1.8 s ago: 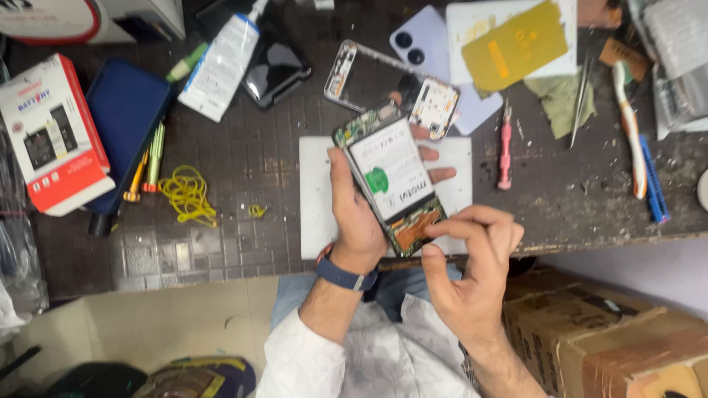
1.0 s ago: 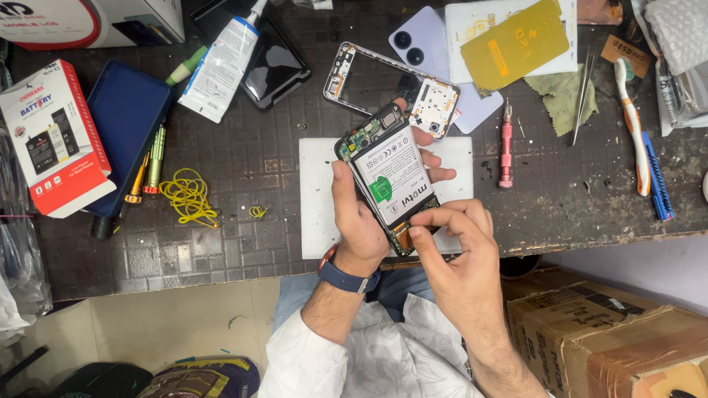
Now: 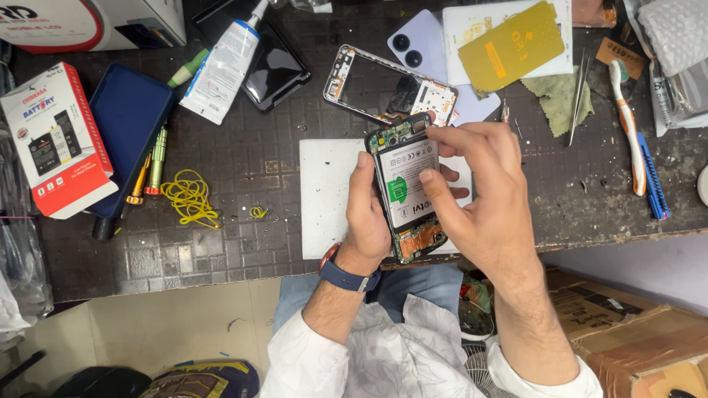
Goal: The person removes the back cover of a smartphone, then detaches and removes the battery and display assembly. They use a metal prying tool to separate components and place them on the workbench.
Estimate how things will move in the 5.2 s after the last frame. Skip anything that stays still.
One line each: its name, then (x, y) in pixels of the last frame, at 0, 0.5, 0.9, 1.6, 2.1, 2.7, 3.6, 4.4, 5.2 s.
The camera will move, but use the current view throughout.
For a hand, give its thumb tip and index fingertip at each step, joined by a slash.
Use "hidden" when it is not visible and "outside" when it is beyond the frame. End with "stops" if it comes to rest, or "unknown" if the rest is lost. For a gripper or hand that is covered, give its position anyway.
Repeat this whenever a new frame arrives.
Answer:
white Motvi phone battery: (409, 184) (436, 193) (459, 196) (556, 179) (564, 187) stops
phone chassis with circuit boards: (408, 190) (410, 188) (407, 184) (390, 184) (389, 183) (477, 166) (410, 217) (407, 221) (402, 217)
left hand: (363, 153)/(431, 134) (368, 150)/(422, 142) (358, 145)/(424, 122) (331, 166)/(393, 108) (318, 166)/(374, 102) (346, 171)/(410, 132) (375, 170)/(440, 183) (375, 173)/(436, 179) (362, 172)/(429, 175)
right hand: (430, 175)/(440, 131) (442, 174)/(463, 152) (496, 175)/(511, 152) (591, 168)/(612, 163) (429, 250)/(464, 209) (557, 195)/(569, 172) (448, 203)/(457, 193) (435, 198)/(440, 184) (428, 271)/(436, 255)

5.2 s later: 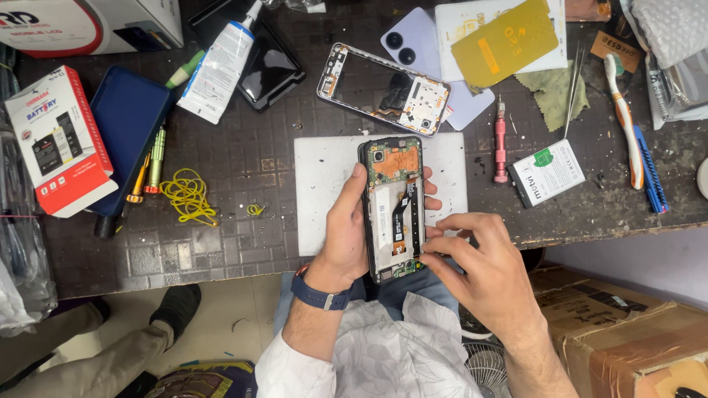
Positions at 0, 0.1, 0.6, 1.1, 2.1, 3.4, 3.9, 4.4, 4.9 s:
HIKO display panel with flex cable: hidden hidden hidden hidden (356, 196) (356, 198) (355, 195) (360, 196) (338, 185)
left hand: (355, 164)/(421, 166) (355, 164)/(421, 166) (352, 163)/(420, 166) (350, 164)/(417, 163) (357, 184)/(401, 176) (359, 194)/(403, 162) (367, 201)/(397, 156) (375, 217)/(402, 158) (355, 229)/(389, 173)
right hand: (423, 261)/(430, 245) (422, 264)/(429, 248) (430, 270)/(418, 250) (426, 258)/(435, 240) (408, 280)/(447, 212) (434, 250)/(434, 238) (406, 294)/(438, 221) (412, 289)/(434, 215) (395, 289)/(451, 221)

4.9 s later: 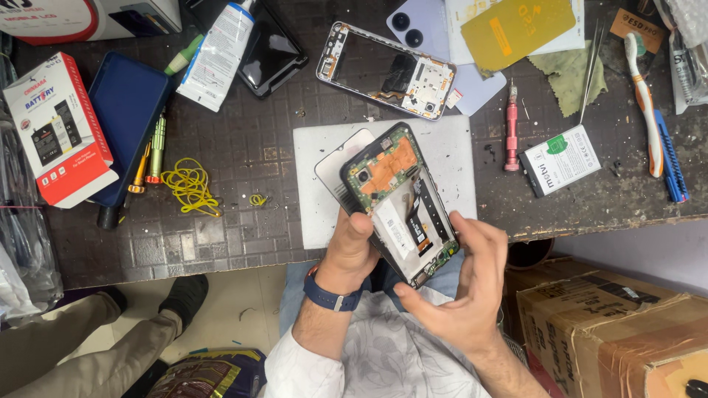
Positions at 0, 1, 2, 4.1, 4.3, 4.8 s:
phone chassis with circuit boards: (400, 206) (397, 227) (386, 233) (375, 244) (381, 243) (419, 250)
HIKO display panel with flex cable: (341, 177) (326, 182) (311, 177) (317, 212) (323, 208) (386, 232)
metal tweezers: (590, 74) (590, 74) (590, 74) (476, 374) (518, 350) (557, 249)
left hand: (358, 223)/(393, 164) (318, 224)/(398, 169) (286, 210)/(378, 166) (285, 283)/(378, 186) (302, 275)/(382, 189) (364, 286)/(428, 199)
right hand: (400, 284)/(458, 214) (414, 310)/(488, 261) (416, 327)/(485, 268) (453, 391)/(442, 372) (486, 364)/(479, 346) (490, 269)/(486, 255)

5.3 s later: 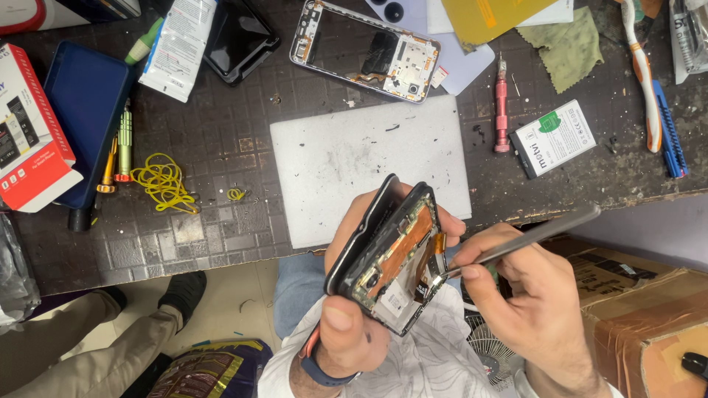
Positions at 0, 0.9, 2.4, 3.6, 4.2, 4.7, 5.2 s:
phone chassis with circuit boards: (397, 261) (375, 245) (394, 249) (405, 252) (411, 256) (416, 274) (521, 236)
HIKO display panel with flex cable: (362, 237) (296, 214) (306, 219) (313, 222) (319, 227) (327, 209) (343, 234)
metal tweezers: (525, 240) (536, 259) (554, 275) outside (558, 236) (601, 267) outside
left hand: (324, 297)/(415, 195) (280, 271)/(377, 178) (372, 311)/(393, 183) (392, 307)/(402, 182) (386, 320)/(395, 174) (337, 232)/(378, 164) (327, 222)/(358, 161)
right hand: (468, 264)/(465, 256) (421, 339)/(496, 292) (426, 333)/(492, 296) (500, 367)/(568, 300) (447, 327)/(512, 266) (455, 342)/(532, 286) (506, 320)/(611, 284)

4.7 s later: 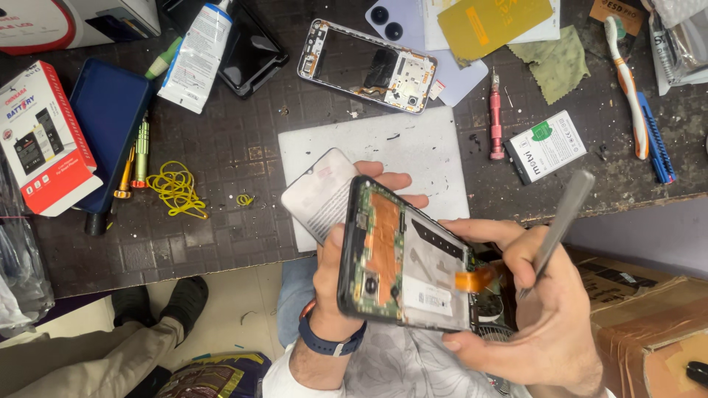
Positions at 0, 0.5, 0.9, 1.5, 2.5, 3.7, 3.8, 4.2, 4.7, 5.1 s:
phone chassis with circuit boards: (409, 259) (501, 221) (629, 92) (589, 113) stops
HIKO display panel with flex cable: (330, 208) (344, 231) (346, 227) (372, 235) (416, 227) (408, 239) (407, 239) (397, 240) (396, 240) (392, 235)
metal tweezers: (556, 232) (641, 250) (670, 181) (666, 126) (506, 231) (502, 227) (499, 226) (485, 227) (488, 226) (495, 236)
left hand: (338, 226)/(377, 169) (329, 218)/(358, 166) (284, 189)/(354, 157) (374, 234)/(398, 158) (411, 261)/(413, 207) (412, 227)/(417, 221) (409, 228)/(415, 219) (401, 215)/(405, 210) (386, 214)/(397, 210) (379, 210)/(388, 208)
right hand: (450, 331)/(519, 276) (495, 305)/(589, 269) (581, 173)/(646, 172) (567, 161)/(622, 160) (437, 284)/(475, 269) (437, 293)/(474, 276) (435, 293)/(472, 276) (423, 292)/(458, 275) (433, 284)/(461, 269) (443, 276)/(470, 265)

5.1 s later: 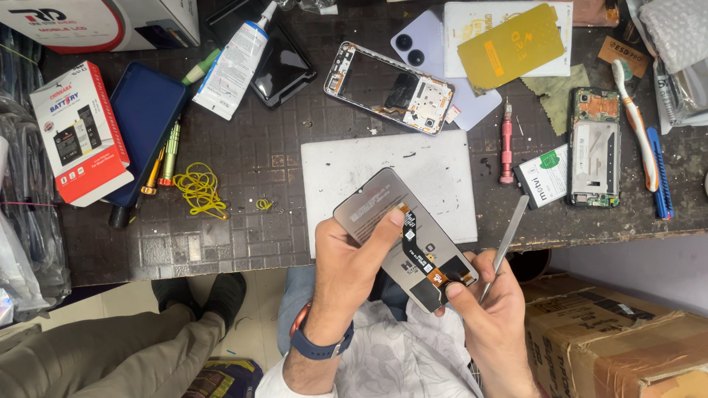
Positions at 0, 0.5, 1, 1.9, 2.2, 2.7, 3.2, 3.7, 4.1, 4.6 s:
HIKO display panel with flex cable: (405, 241) (424, 257) (436, 264) (442, 255) (430, 238) (403, 219) (389, 201) (390, 205) (393, 217) (396, 223)
metal tweezers: (503, 249) (482, 265) (481, 270) (501, 270) (560, 261) (658, 244) (674, 196) (656, 195) stops
left hand: (396, 215)/(404, 215) (436, 243)/(433, 218) (448, 249)/(446, 227) (456, 234)/(455, 217) (440, 217)/(436, 196) (403, 196)/(394, 175) (388, 176)/(372, 153) (389, 181)/(372, 154) (401, 190)/(381, 161) (407, 194)/(388, 169)
right hand: (451, 285)/(478, 276) (429, 314)/(451, 289) (429, 324)/(443, 270) (442, 334)/(476, 294) (503, 298)/(525, 284) (594, 251)/(606, 268) (591, 207)/(626, 196) (565, 198)/(622, 192) stops

